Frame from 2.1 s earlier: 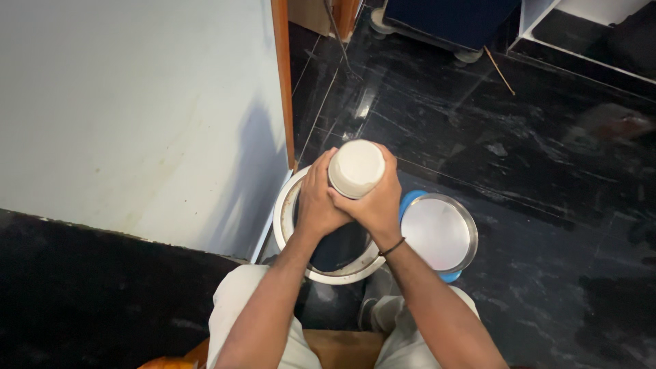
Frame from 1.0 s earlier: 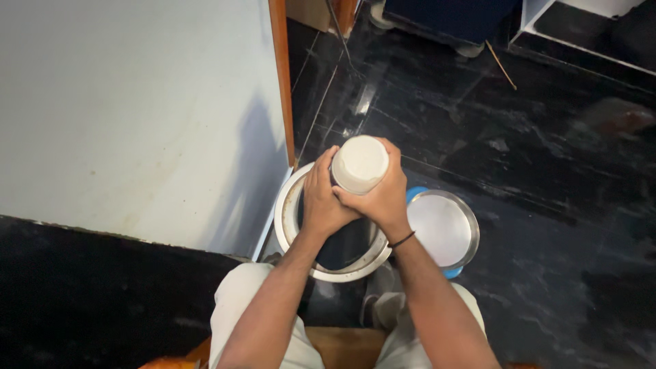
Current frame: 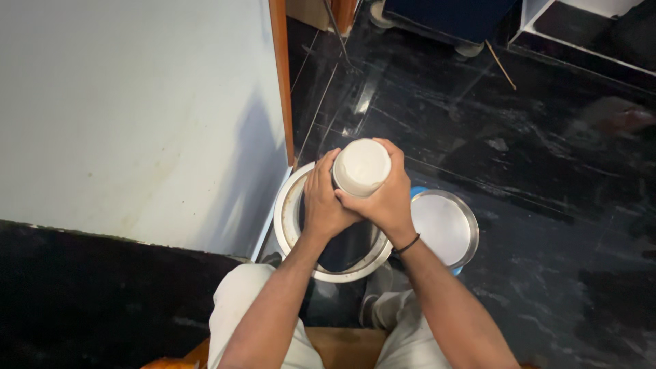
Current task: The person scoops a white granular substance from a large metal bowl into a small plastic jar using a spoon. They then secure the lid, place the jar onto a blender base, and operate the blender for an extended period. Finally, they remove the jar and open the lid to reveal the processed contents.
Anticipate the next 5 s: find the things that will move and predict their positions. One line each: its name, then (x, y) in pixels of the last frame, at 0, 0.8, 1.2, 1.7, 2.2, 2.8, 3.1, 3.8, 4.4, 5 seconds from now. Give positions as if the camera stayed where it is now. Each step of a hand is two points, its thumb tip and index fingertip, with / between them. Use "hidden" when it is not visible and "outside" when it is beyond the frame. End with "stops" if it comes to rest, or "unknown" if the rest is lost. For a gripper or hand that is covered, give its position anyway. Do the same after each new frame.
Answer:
left hand: (371, 206)/(335, 151) (370, 208)/(335, 151) (362, 210)/(336, 142) (369, 197)/(358, 129) (361, 194)/(362, 129) (352, 197)/(371, 134) (363, 198)/(364, 130) (371, 190)/(355, 127) (365, 226)/(332, 148) (370, 210)/(335, 153)
right hand: (340, 192)/(378, 140) (339, 190)/(382, 138) (348, 198)/(382, 136) (346, 214)/(376, 144) (344, 209)/(376, 145) (343, 214)/(374, 146) (342, 213)/(375, 145) (339, 209)/(377, 145) (342, 191)/(395, 136) (342, 190)/(380, 142)

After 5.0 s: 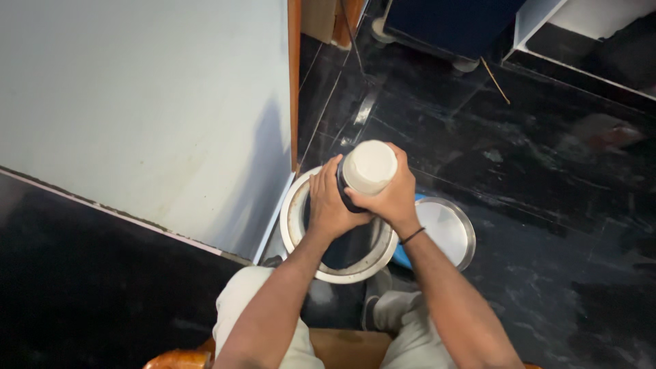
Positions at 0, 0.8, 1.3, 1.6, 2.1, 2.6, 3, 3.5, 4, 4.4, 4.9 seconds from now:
small plastic blender jar with white contents: (369, 167) (362, 166) (344, 172) (342, 169) (345, 172) (347, 176) (363, 161) (358, 158) (357, 154) (348, 164) (367, 155)
dark blender base: (343, 231) (337, 227) (327, 228) (326, 228) (326, 230) (325, 230) (325, 228) (325, 227) (325, 226) (328, 224) (343, 217)
left hand: (371, 211)/(337, 154) (370, 204)/(332, 149) (366, 204)/(329, 151) (366, 205)/(328, 152) (366, 207)/(329, 154) (364, 208)/(327, 155) (362, 208)/(327, 152) (362, 204)/(325, 152) (363, 202)/(325, 151) (364, 202)/(325, 148) (374, 187)/(360, 131)
right hand: (346, 190)/(382, 143) (353, 195)/(373, 125) (353, 200)/(338, 152) (346, 197)/(341, 151) (345, 199)/(345, 153) (340, 202)/(355, 156) (337, 180)/(328, 154) (354, 177)/(321, 162) (353, 176)/(319, 161) (366, 190)/(342, 151) (351, 202)/(378, 147)

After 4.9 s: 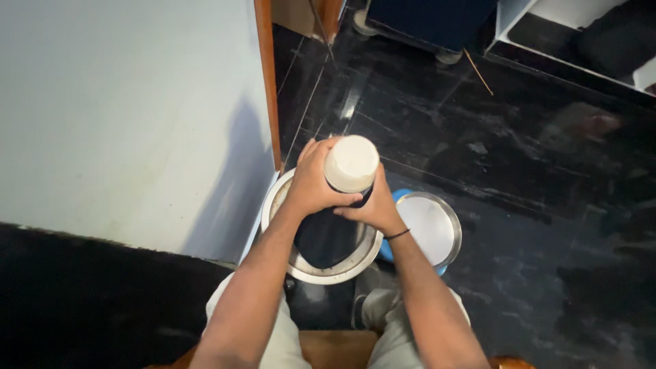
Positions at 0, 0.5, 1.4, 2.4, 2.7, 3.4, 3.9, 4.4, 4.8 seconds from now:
small plastic blender jar with white contents: (352, 164) (349, 164) (355, 164) (345, 159) (343, 154) (343, 151) (347, 152) (344, 156) (348, 151)
left hand: (360, 196)/(344, 139) (358, 196)/(341, 143) (372, 198)/(332, 129) (362, 187)/(335, 130) (360, 182)/(332, 127) (358, 183)/(331, 129) (362, 180)/(335, 127) (363, 179)/(334, 125) (362, 180)/(340, 120)
right hand: (337, 211)/(363, 155) (337, 211)/(363, 152) (337, 208)/(367, 150) (329, 201)/(368, 148) (326, 201)/(369, 148) (326, 204)/(365, 147) (325, 201)/(365, 146) stops

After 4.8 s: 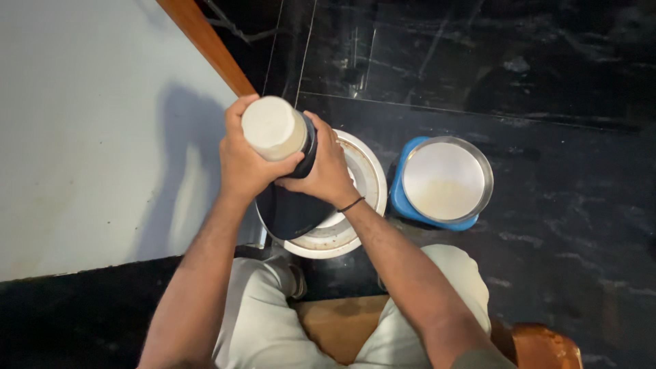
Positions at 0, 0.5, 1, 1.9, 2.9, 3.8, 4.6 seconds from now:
small plastic blender jar with white contents: (274, 128) (277, 132) (269, 134) (265, 136) (262, 141) (250, 139) (256, 150)
dark blender base: (294, 196) (299, 198) (295, 201) (292, 202) (289, 203) (292, 194) (266, 215)
left hand: (301, 154)/(252, 97) (302, 157)/(252, 102) (290, 161)/(252, 103) (291, 166)/(249, 113) (291, 163)/(238, 119) (278, 153)/(230, 122) (270, 167)/(240, 124)
right hand: (280, 183)/(310, 112) (282, 184)/(310, 114) (282, 188)/(304, 116) (280, 187)/(299, 118) (276, 189)/(294, 119) (273, 187)/(294, 118) (260, 199)/(288, 136)

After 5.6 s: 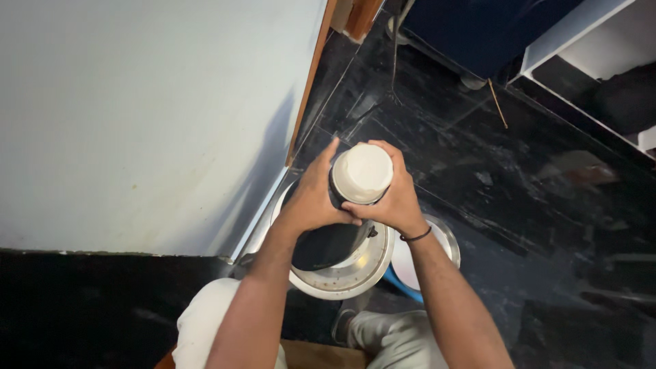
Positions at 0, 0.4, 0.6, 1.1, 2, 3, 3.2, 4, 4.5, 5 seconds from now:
small plastic blender jar with white contents: (363, 173) (365, 179) (366, 178) (374, 176) (381, 172) (374, 177) (380, 177) (384, 175) (382, 175) (377, 180)
dark blender base: (330, 228) (331, 230) (330, 233) (338, 227) (326, 230) (335, 232) (343, 232) (355, 229) (356, 229) (362, 235)
left hand: (358, 224)/(336, 141) (357, 221)/(341, 152) (363, 222)/(342, 155) (375, 217)/(342, 156) (368, 218)/(338, 159) (379, 217)/(342, 157) (382, 217)/(346, 156) (380, 216)/(353, 155) (377, 215)/(353, 150) (388, 218)/(370, 143)
right hand: (343, 207)/(373, 143) (347, 210)/(377, 146) (350, 211)/(377, 148) (361, 218)/(384, 137) (351, 181)/(353, 158) (370, 207)/(397, 120) (355, 218)/(412, 153) (356, 195)/(396, 153) (356, 200)/(399, 151) (357, 235)/(388, 174)

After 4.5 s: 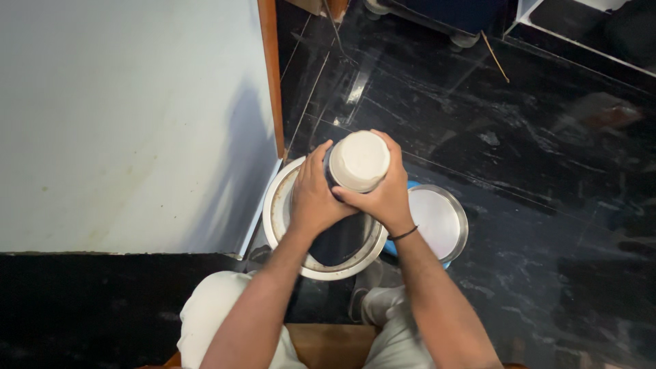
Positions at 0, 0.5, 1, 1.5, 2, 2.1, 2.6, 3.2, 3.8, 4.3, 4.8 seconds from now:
small plastic blender jar with white contents: (360, 161) (353, 168) (351, 167) (346, 154) (346, 155) (345, 155) (346, 156) (349, 159) (348, 163) (345, 164) (348, 158)
left hand: (363, 201)/(327, 140) (370, 205)/(340, 131) (347, 203)/(355, 136) (353, 191)/(341, 127) (352, 192)/(341, 127) (353, 192)/(342, 127) (352, 191)/(342, 126) (352, 196)/(347, 127) (363, 195)/(341, 135) (356, 197)/(337, 132) (365, 187)/(338, 128)
right hand: (337, 191)/(374, 133) (347, 224)/(371, 156) (361, 209)/(373, 159) (377, 193)/(374, 198) (377, 193)/(370, 203) (377, 192)/(369, 204) (378, 188)/(375, 212) (372, 190)/(387, 159) (327, 202)/(366, 147) (326, 202)/(360, 146) (332, 183)/(361, 143)

